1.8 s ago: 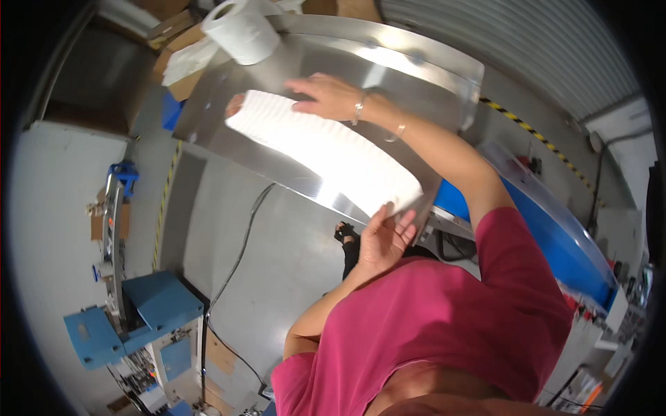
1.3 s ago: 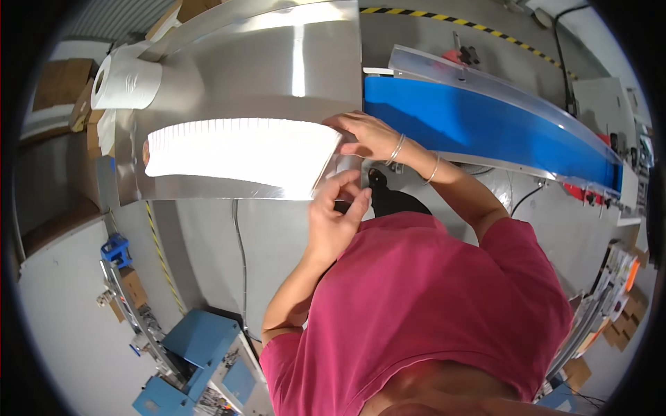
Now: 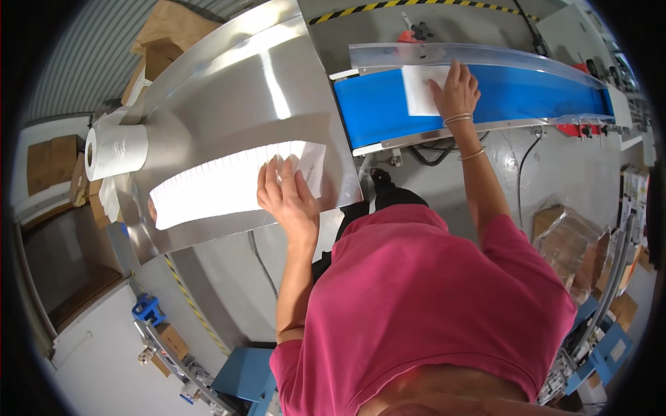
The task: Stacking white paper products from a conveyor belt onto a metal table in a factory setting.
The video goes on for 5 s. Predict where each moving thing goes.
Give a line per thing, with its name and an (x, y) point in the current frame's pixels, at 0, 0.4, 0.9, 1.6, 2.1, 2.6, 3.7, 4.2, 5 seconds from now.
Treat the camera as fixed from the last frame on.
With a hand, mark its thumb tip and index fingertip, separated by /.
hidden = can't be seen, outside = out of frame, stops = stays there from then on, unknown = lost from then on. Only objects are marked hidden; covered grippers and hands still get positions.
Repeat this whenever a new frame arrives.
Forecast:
small white napkin bundle: (425, 90) (589, 110) (589, 110) (589, 110) (589, 110) hidden hidden hidden hidden
small white napkin bundle: (311, 168) (312, 167) (417, 92) (518, 86) (518, 86) (518, 86) hidden hidden hidden
small white napkin bundle: hidden hidden (305, 165) (365, 117) (590, 102) (590, 102) (590, 102) (590, 102) hidden
small white napkin bundle: hidden hidden hidden (297, 168) (297, 168) (294, 168) (498, 92) stops
small white napkin bundle: hidden hidden hidden hidden hidden hidden (281, 174) (569, 99) (569, 99)
left hand: (298, 176)/(290, 160) (301, 177)/(299, 162) (290, 176)/(285, 161) (284, 175)/(274, 160) (283, 177)/(278, 160) (288, 174)/(283, 162) (271, 174)/(259, 162) (269, 176)/(262, 163) (264, 174)/(254, 165)
right hand: (426, 76)/(443, 67) (327, 153)/(314, 136) (425, 78)/(439, 70) (380, 97)/(382, 96) (323, 140)/(310, 120) (304, 156)/(289, 140) (320, 151)/(315, 137) (371, 101)/(369, 79) (317, 136)/(316, 126)

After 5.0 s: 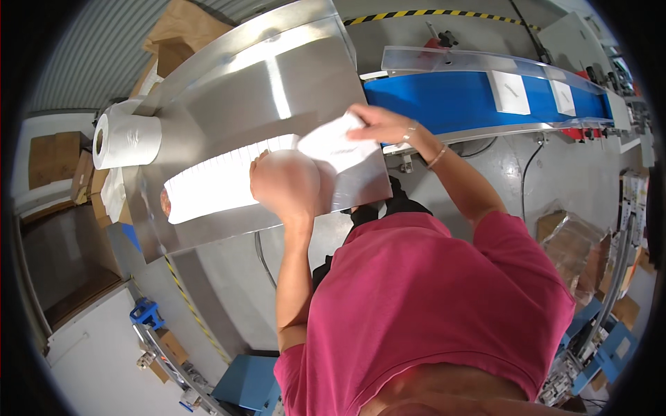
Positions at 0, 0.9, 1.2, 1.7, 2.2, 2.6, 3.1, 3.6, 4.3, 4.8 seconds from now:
small white napkin bundle: (337, 142) (530, 96) (530, 96) (530, 96) (530, 96) (530, 96) hidden hidden hidden hidden
small white napkin bundle: hidden (324, 154) (413, 102) (570, 92) (570, 92) (570, 92) (570, 92) (570, 92) hidden hidden
small white napkin bundle: hidden hidden (298, 162) (300, 158) (388, 109) (591, 102) stops
small white napkin bundle: hidden hidden hidden hidden (289, 164) (289, 164) (340, 136) (537, 86) stops
small white napkin bundle: hidden hidden hidden hidden hidden hidden (279, 168) (279, 168) (420, 104) (465, 99)
left hand: (295, 166)/(286, 155) (287, 167)/(280, 154) (281, 169)/(273, 155) (284, 169)/(282, 155) (272, 168)/(262, 155) (273, 171)/(268, 156) (261, 170)/(252, 163) (265, 173)/(260, 161) (259, 173)/(252, 160) (264, 168)/(252, 156)
right hand: (350, 131)/(348, 122) (325, 153)/(318, 135) (423, 90)/(430, 90) (312, 153)/(296, 136) (399, 94)/(406, 96) (350, 121)/(340, 98) (343, 118)/(347, 113) (337, 128)/(326, 106) (426, 90)/(437, 77) (286, 158)/(273, 140)

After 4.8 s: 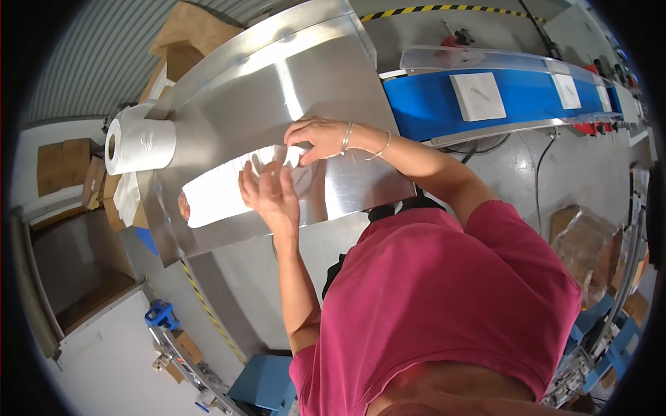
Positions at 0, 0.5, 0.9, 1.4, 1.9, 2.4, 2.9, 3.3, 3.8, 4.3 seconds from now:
small white napkin bundle: (299, 167) (412, 108) (567, 93) (567, 93) (567, 93) (567, 93) (567, 93) (567, 93) (567, 93) hidden
small white napkin bundle: hidden (284, 174) (284, 174) (310, 160) (510, 90) stops
small white napkin bundle: hidden hidden hidden hidden (276, 175) (274, 171) (274, 174) (415, 102) (455, 92) (455, 92)
small white napkin bundle: hidden hidden hidden hidden hidden hidden hidden (269, 178) (269, 178) (380, 117)
left hand: (282, 174)/(270, 162) (267, 182)/(259, 169) (270, 182)/(262, 168) (258, 179)/(241, 171) (261, 183)/(252, 171) (264, 182)/(256, 170) (264, 178)/(254, 172) (254, 183)/(245, 172) (257, 187)/(251, 175) (248, 183)/(239, 173)
right hand: (304, 163)/(289, 145) (414, 90)/(418, 90) (378, 108)/(376, 82) (316, 147)/(320, 137) (377, 103)/(376, 78) (284, 160)/(271, 144) (286, 169)/(275, 154) (437, 96)/(428, 83) (288, 164)/(273, 148) (407, 93)/(395, 91)

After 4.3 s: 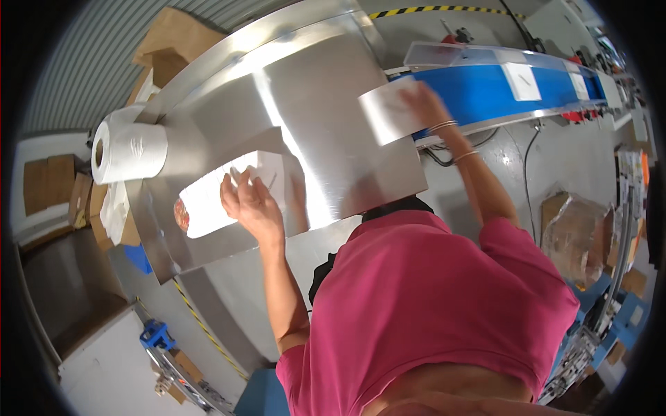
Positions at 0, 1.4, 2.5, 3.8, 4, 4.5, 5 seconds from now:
small white napkin bundle: (391, 111) (549, 81) (549, 81) hidden hidden hidden hidden
small white napkin bundle: hidden hidden hidden (248, 181) (278, 175) (452, 91) (452, 91)
left hand: (256, 183)/(247, 171) (249, 191)/(242, 177) (242, 193)/(236, 181) (240, 190)/(227, 180) (225, 194)/(212, 186) (227, 198)/(220, 188) (229, 195)/(225, 189)
right hand: (411, 89)/(399, 88) (312, 147)/(295, 124) (315, 134)/(306, 113) (258, 176)/(244, 158) (282, 164)/(287, 152) (401, 83)/(405, 62) (251, 186)/(236, 171)

